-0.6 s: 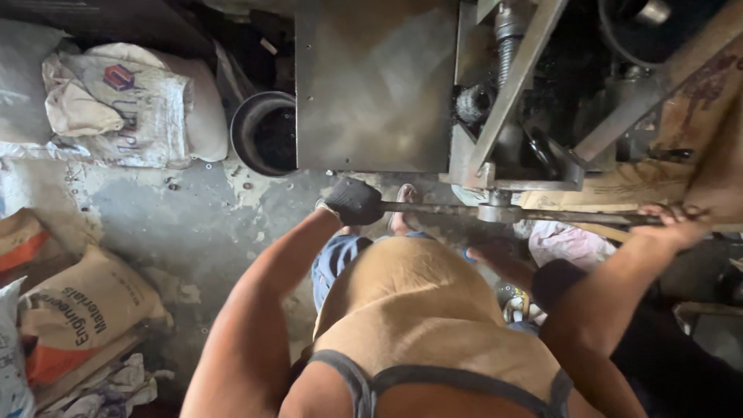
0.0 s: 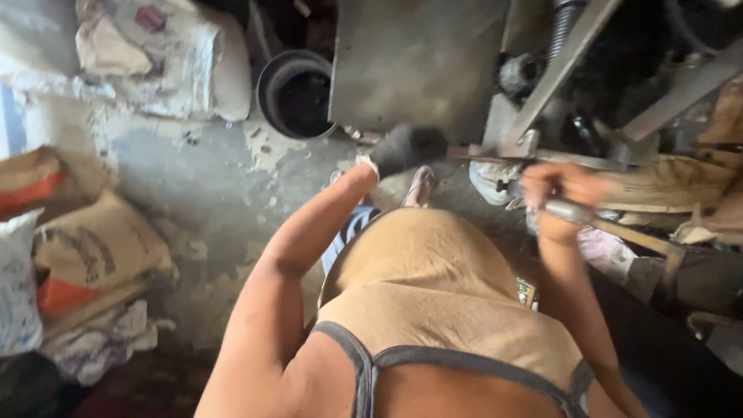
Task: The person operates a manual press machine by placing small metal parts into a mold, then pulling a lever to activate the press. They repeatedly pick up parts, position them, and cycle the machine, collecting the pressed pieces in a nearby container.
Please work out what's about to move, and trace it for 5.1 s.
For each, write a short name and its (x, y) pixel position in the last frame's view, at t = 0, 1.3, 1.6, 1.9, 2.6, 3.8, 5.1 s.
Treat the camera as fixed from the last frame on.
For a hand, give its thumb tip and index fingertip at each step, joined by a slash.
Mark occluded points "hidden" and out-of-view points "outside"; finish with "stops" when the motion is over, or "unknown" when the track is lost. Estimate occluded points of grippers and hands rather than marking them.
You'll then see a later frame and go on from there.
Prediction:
long steel lever bar: (540, 200) (591, 219) stops
metal mold block with round cavities: hidden hidden hidden hidden (436, 57) (467, 76) (442, 82)
slotted metal mold top plate: hidden hidden hidden hidden (436, 48) hidden (391, 82)
left hand: (438, 154)/(441, 147) (480, 90)/(479, 77) outside outside (429, 93)/(411, 43) (462, 108)/(494, 40) (396, 126)/(378, 40)
right hand: (574, 195)/(543, 182) (716, 85)/(715, 83) outside outside (583, 101)/(588, 98) (597, 100)/(598, 103) (459, 75)/(470, 77)

